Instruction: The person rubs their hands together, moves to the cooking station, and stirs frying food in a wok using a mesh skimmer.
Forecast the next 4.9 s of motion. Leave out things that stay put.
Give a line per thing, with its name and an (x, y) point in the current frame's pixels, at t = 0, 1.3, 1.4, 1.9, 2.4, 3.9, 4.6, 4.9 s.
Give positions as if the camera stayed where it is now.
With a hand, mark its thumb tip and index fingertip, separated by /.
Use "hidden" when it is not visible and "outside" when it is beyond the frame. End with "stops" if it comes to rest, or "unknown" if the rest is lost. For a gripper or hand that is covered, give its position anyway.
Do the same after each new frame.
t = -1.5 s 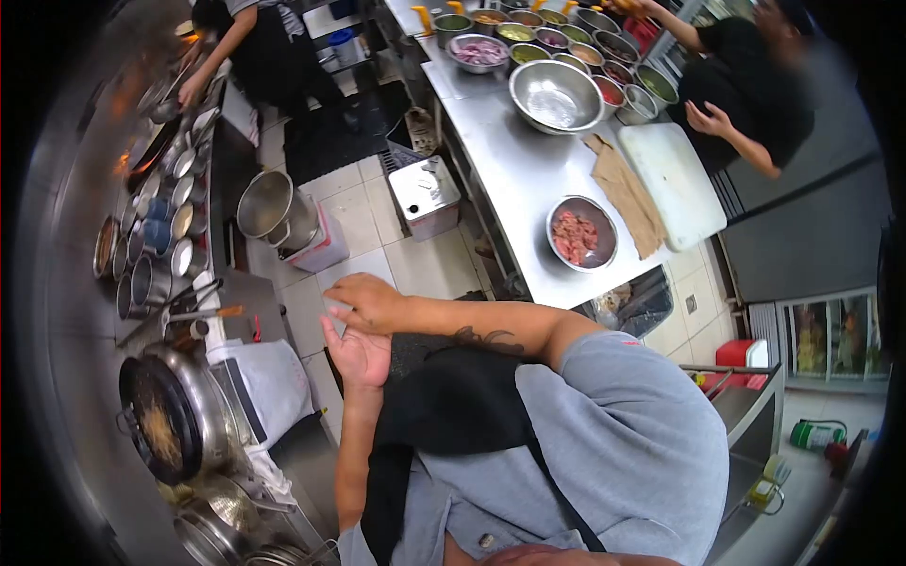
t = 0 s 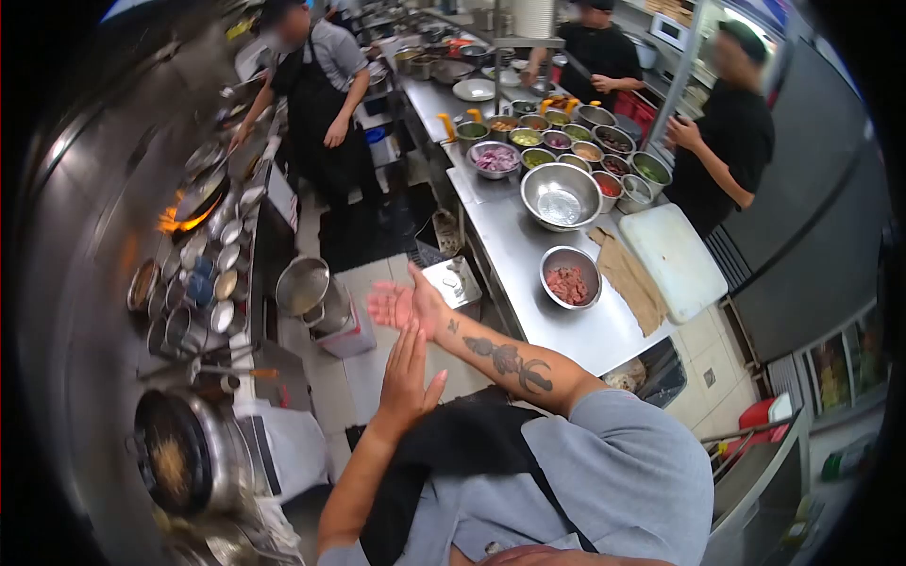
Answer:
left hand: (443, 373)/(423, 332) (450, 328)/(422, 288) (454, 330)/(424, 289) unknown
right hand: (411, 262)/(375, 284) (450, 243)/(403, 270) (451, 245)/(406, 272) (427, 286)/(406, 280) (424, 307)/(404, 288) (429, 305)/(416, 289) (434, 334)/(431, 320) (425, 317)/(429, 320)

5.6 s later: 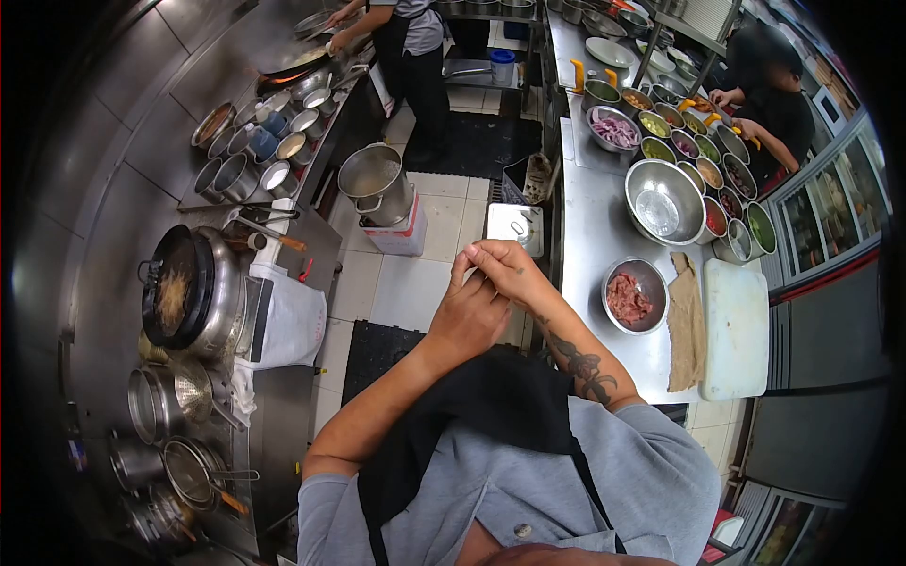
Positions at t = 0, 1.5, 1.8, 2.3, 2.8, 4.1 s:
left hand: (503, 311)/(513, 279) (522, 309)/(501, 246) (490, 274)/(462, 226) (479, 252)/(488, 247) (453, 240)/(471, 238) (498, 249)/(527, 253)
right hand: (469, 253)/(463, 268) (485, 244)/(493, 212) (475, 248)/(492, 211) (474, 253)/(476, 225) (475, 247)/(465, 234) unknown

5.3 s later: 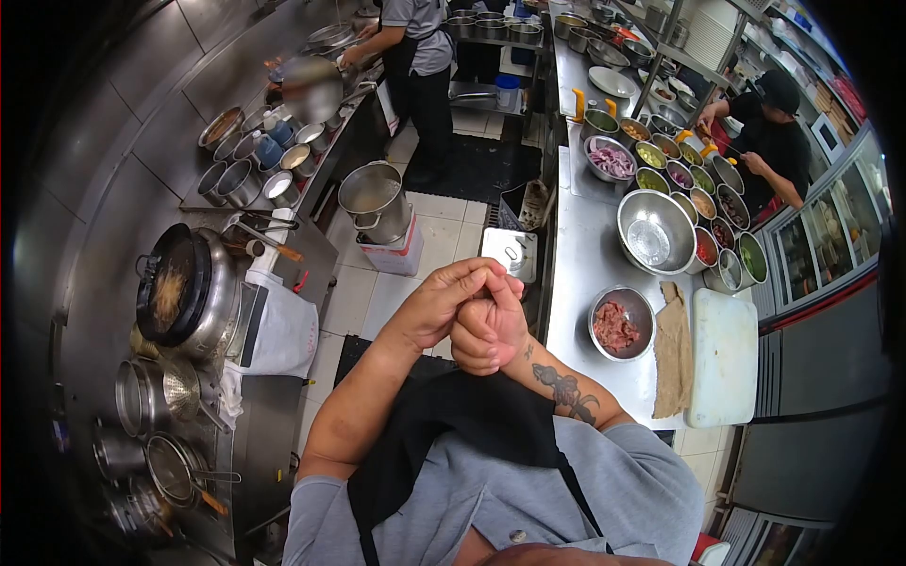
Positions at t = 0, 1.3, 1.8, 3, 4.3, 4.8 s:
left hand: (483, 272)/(506, 275) (465, 278)/(459, 279) (459, 319)/(453, 313) (475, 341)/(467, 341) (480, 340)/(470, 341) (484, 336)/(477, 335)

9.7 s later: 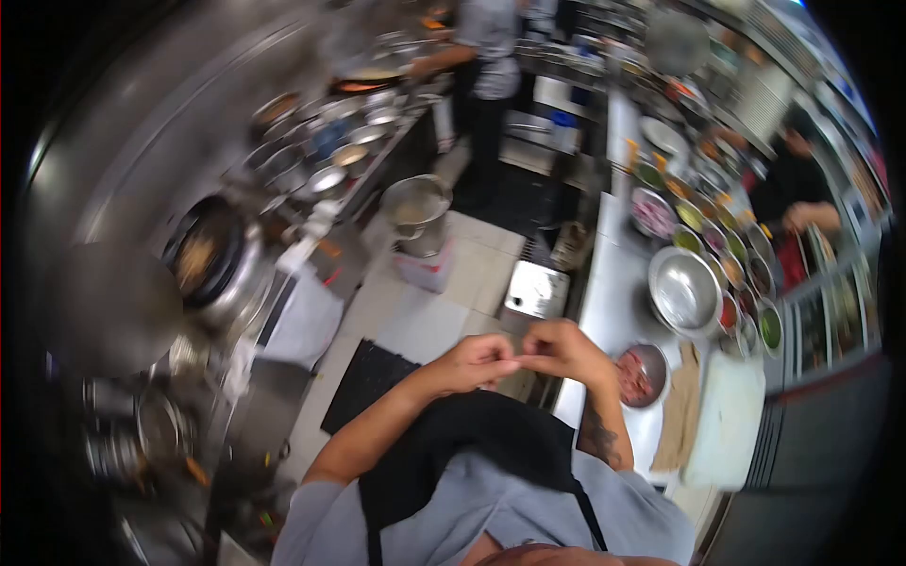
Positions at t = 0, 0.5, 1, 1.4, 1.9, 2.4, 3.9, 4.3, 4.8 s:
left hand: (513, 367)/(508, 366) (495, 357)/(493, 363) (426, 333)/(431, 339) (323, 373)/(331, 370) (260, 429)/(264, 432) (265, 424)/(268, 423) (345, 283)/(345, 283) (344, 278)/(334, 267) (345, 288)/(344, 282)
right hand: (524, 363)/(537, 354) (504, 345)/(511, 350) (472, 322)/(472, 327) (456, 361)/(459, 361) (422, 396)/(425, 395) (420, 400)/(424, 401) (501, 371)/(504, 376) (488, 380)/(487, 382) (474, 402)/(478, 407)

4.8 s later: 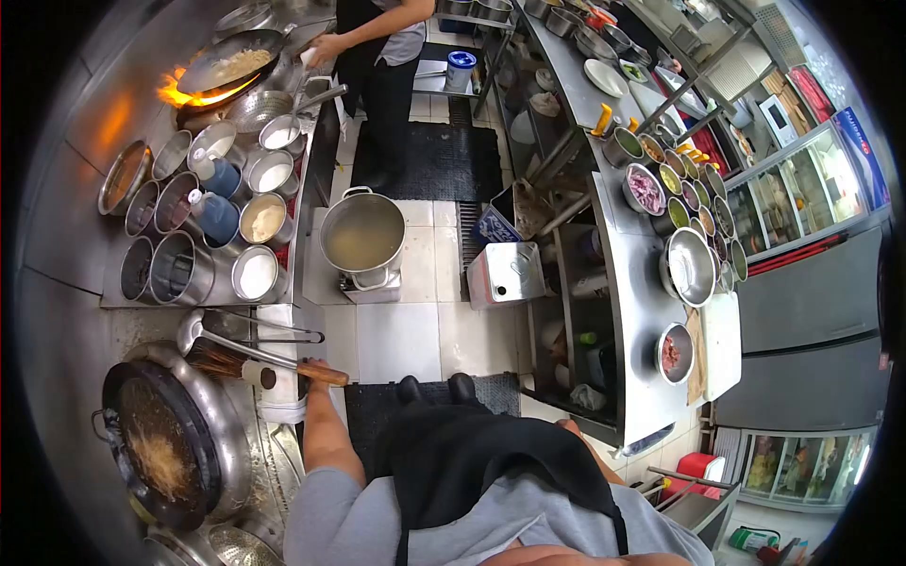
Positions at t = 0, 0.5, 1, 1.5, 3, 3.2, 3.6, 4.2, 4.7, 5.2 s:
mesh skimmer with wire handle: outside outside outside outside outside outside outside (125, 427) (160, 466) (144, 462)
left hand: (332, 375)/(322, 365) (329, 365)/(321, 363) (335, 365)/(325, 362) (342, 372)/(335, 365) outside outside/(483, 565) outside (454, 545)/(457, 543) (459, 560)/(462, 556) (450, 558)/(455, 556)
right hand: (548, 428)/(551, 429) (544, 411)/(543, 411) (548, 418)/(550, 417) (555, 401)/(556, 403) outside outside outside (202, 460)/(196, 456) (211, 495)/(210, 493) (214, 496)/(210, 493)

